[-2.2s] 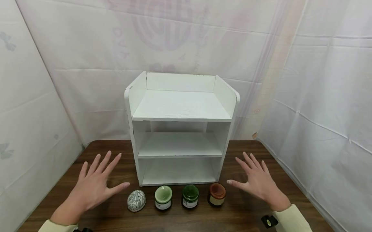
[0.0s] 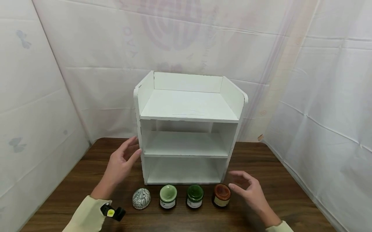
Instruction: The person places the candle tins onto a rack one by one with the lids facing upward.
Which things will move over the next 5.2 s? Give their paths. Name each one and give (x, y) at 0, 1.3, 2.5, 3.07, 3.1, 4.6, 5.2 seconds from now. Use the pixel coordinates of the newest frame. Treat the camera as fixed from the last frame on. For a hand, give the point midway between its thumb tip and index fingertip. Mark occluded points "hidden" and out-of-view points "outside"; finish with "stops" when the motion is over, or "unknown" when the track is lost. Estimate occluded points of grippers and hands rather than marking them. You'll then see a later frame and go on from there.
right hand: (227, 179) (216, 191) (215, 194) (215, 195) (215, 195) (213, 193) (212, 190)

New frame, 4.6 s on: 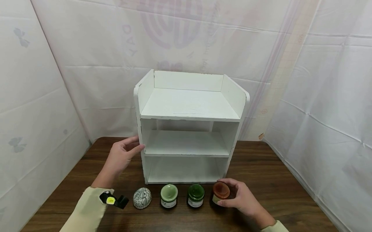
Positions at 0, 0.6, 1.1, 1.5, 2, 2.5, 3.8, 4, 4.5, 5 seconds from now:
amber candle jar with black lid: (221, 193) (221, 190) (221, 187) (221, 186) (220, 186) (219, 184) (217, 185) stops
right hand: (214, 192) (213, 189) (214, 186) (214, 185) (214, 184) stops

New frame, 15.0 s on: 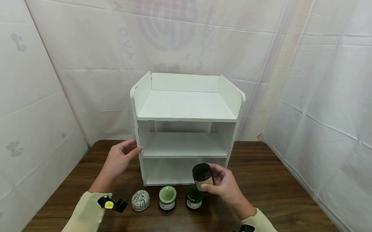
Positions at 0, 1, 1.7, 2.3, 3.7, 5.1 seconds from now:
amber candle jar with black lid: (203, 177) (202, 177) (200, 177) (198, 178) (193, 170) (192, 165)

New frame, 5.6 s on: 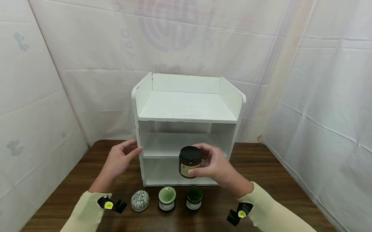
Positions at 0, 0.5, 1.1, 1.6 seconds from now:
amber candle jar with black lid: (190, 162) (188, 159) (185, 156) (183, 153)
right hand: (183, 162) (180, 159) (177, 155) (175, 153)

